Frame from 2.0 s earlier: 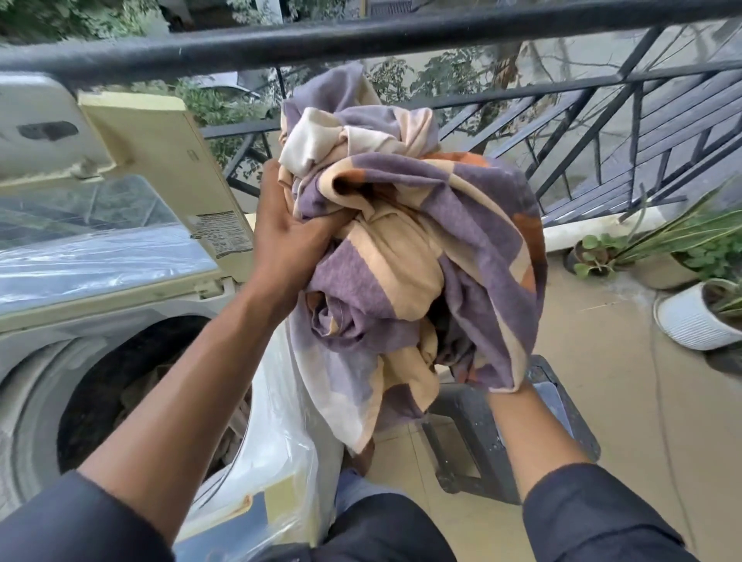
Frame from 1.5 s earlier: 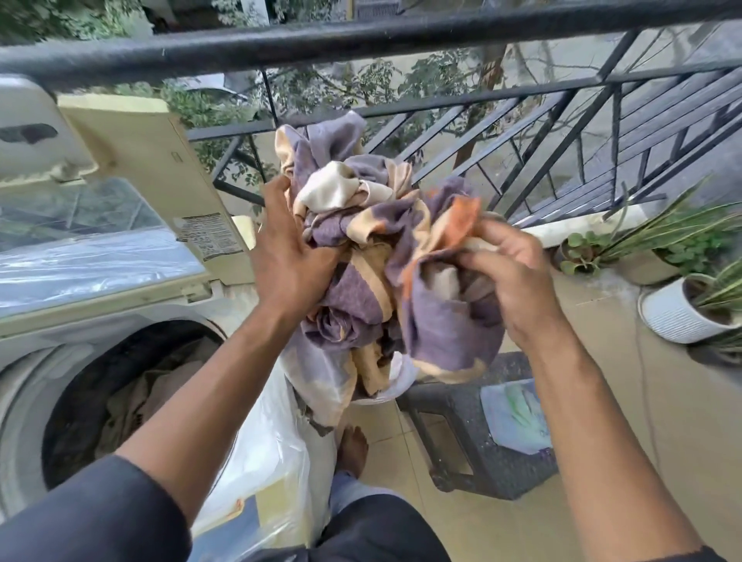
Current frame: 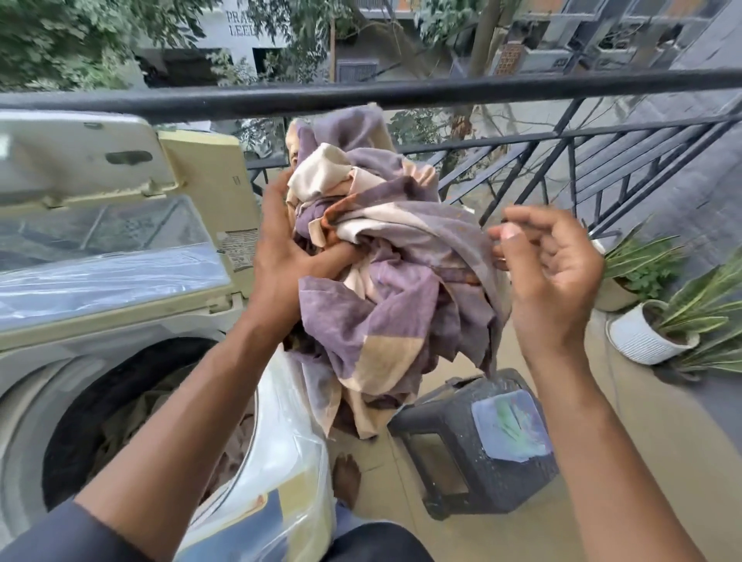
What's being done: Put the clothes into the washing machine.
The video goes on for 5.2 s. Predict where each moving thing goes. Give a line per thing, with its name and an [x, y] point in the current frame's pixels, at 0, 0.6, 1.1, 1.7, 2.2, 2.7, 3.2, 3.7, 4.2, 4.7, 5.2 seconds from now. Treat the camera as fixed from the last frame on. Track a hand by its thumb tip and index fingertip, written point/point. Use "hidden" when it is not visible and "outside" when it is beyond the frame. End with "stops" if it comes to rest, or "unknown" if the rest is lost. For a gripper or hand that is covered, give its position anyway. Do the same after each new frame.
purple and orange patterned sheet: [388, 267] [257, 314] [127, 361] [156, 442] [190, 428] [198, 436] [201, 435] [175, 442] [137, 420] stops

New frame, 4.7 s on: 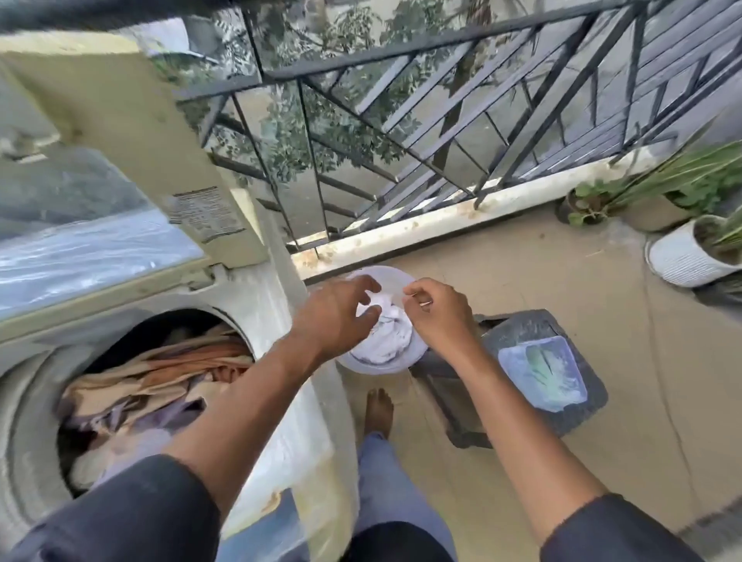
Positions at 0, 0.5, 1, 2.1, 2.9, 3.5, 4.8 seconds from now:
white cloth: [383, 330] [383, 330] [377, 320] [437, 259] [417, 236] [325, 232] [133, 465]
left hand: [377, 308]/[378, 290] [379, 329]/[373, 327] [371, 325]/[367, 323] [415, 260]/[415, 249] [453, 141]/[455, 169] [317, 389]/[272, 260] [102, 500]/[132, 434]
right hand: [408, 299]/[402, 294] [409, 314]/[405, 315] [400, 316]/[398, 314] [468, 205]/[462, 205] [414, 292]/[445, 202] [217, 147]/[203, 70] [148, 445]/[124, 411]

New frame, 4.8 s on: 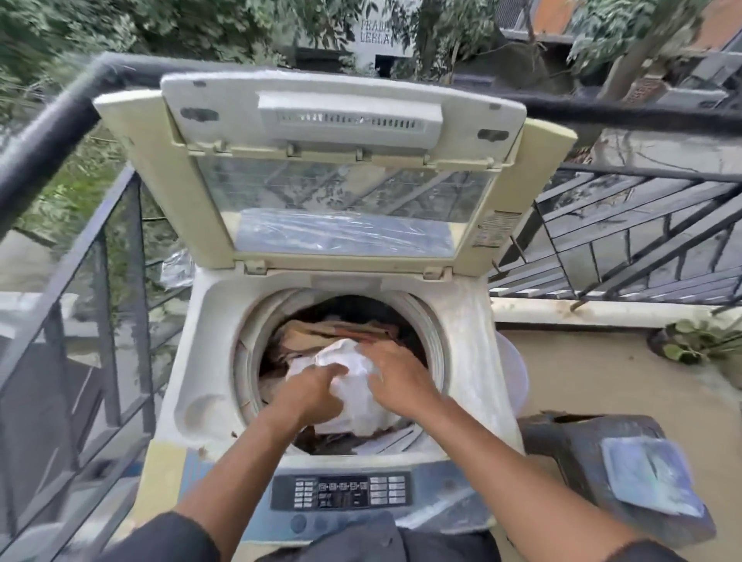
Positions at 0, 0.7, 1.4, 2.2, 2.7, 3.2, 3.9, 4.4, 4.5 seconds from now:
white cloth: [345, 388] [355, 428] [357, 422] stops
white cloth: [462, 389] [462, 389] [462, 389] [462, 389] [464, 384] [468, 381] [541, 349] [623, 333] [643, 321]
left hand: [334, 401]/[348, 366] [352, 411]/[356, 398] [458, 342]/[466, 335] [525, 359]/[517, 360] [479, 389]/[472, 388] [473, 389]/[467, 388] [532, 347]/[547, 333] [648, 310]/[629, 296] [706, 293]/[676, 280]
right hand: [371, 375]/[355, 346] [353, 410]/[358, 409] [506, 335]/[499, 327] [537, 368]/[528, 363] [491, 393]/[488, 383] [491, 387]/[488, 382] [563, 349]/[568, 323] [675, 334]/[669, 298] [681, 333]/[717, 284]

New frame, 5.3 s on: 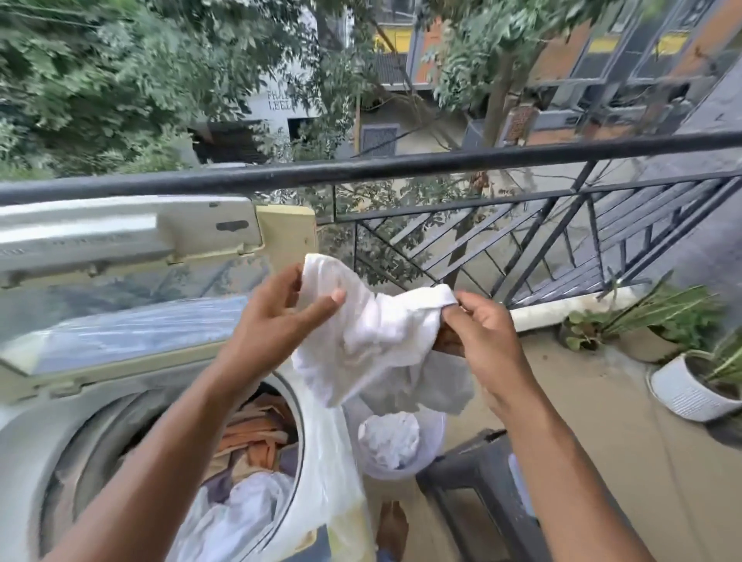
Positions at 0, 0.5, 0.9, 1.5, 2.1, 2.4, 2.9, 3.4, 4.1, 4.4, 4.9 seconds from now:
purple and orange patterned sheet: [253, 440] [253, 440] [253, 440] [253, 440] [253, 440] [136, 454] [174, 453] stops
white cloth: [377, 336] [314, 300] [190, 350] [200, 464] [248, 406] stops
white cloth: [390, 439] [390, 439] [390, 439] [390, 439] [390, 439] [390, 439] [390, 439] [390, 439] [390, 439] [396, 423] [395, 422]
left hand: [345, 301]/[335, 287] [311, 374]/[308, 340] [114, 391]/[124, 346] [154, 468]/[143, 455] [207, 479]/[215, 443] [201, 483]/[212, 453] [266, 412]/[280, 393] [400, 368]/[403, 361] [393, 438]/[393, 429] [386, 437]/[390, 430] [386, 442]/[388, 436]
right hand: [441, 307]/[421, 304] [359, 248]/[307, 237] [288, 363]/[303, 317] [194, 471]/[202, 437] [248, 483]/[254, 460] [234, 464]/[240, 453] [294, 410]/[292, 396] [423, 375]/[420, 367] [417, 442]/[411, 440] [411, 451]/[407, 445] [410, 443]/[407, 443]

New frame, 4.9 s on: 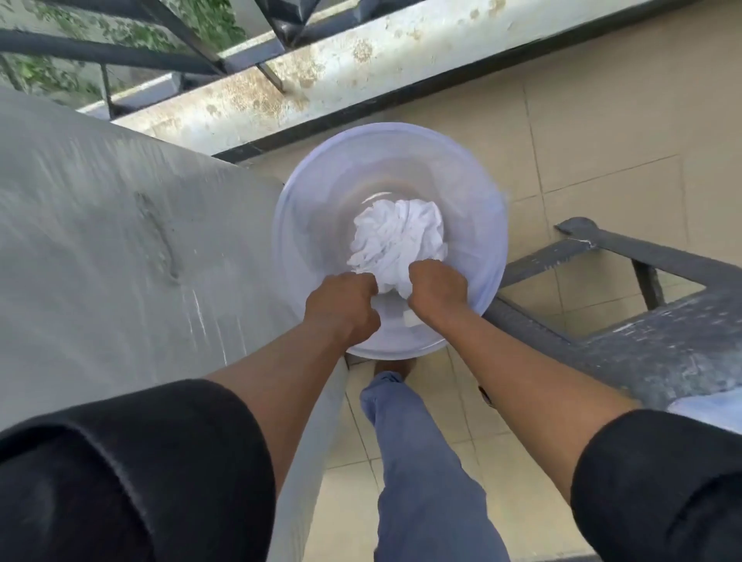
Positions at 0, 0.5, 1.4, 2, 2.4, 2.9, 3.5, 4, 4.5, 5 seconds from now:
white cloth: [397, 241] [379, 250] hidden hidden hidden hidden hidden outside outside outside
left hand: [363, 308]/[372, 287] [352, 339]/[332, 284] unknown
right hand: [420, 286]/[415, 283] [392, 338]/[386, 354] unknown

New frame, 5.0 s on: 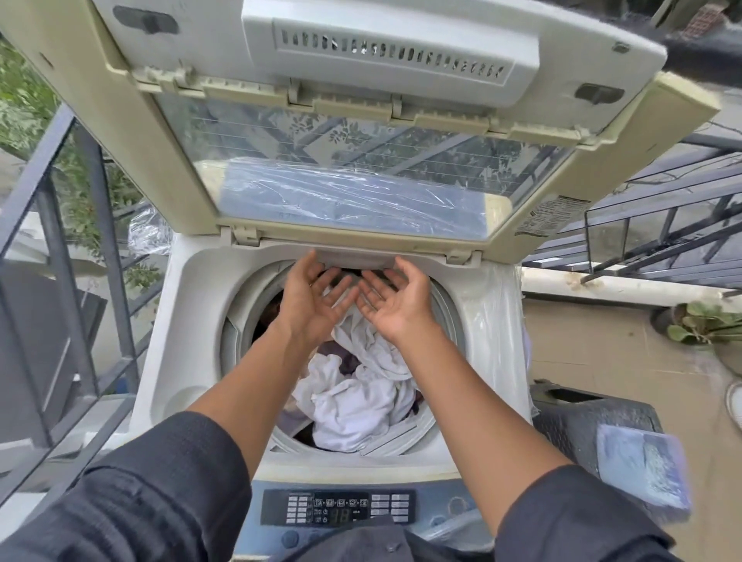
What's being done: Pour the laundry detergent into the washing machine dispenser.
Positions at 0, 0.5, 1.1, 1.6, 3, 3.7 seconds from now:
gray detergent dispenser drawer: [352, 258] [356, 260] [354, 272] [354, 278] [432, 315] hidden
left hand: [322, 252]/[332, 263] [324, 250]/[331, 262] [321, 272]/[329, 285] [322, 288]/[330, 295] [615, 367]/[607, 356] [684, 431]/[695, 433]
right hand: [389, 260]/[377, 266] [390, 260]/[379, 264] [383, 285]/[377, 290] [382, 291]/[376, 294] [635, 377]/[615, 369] [691, 472]/[699, 470]

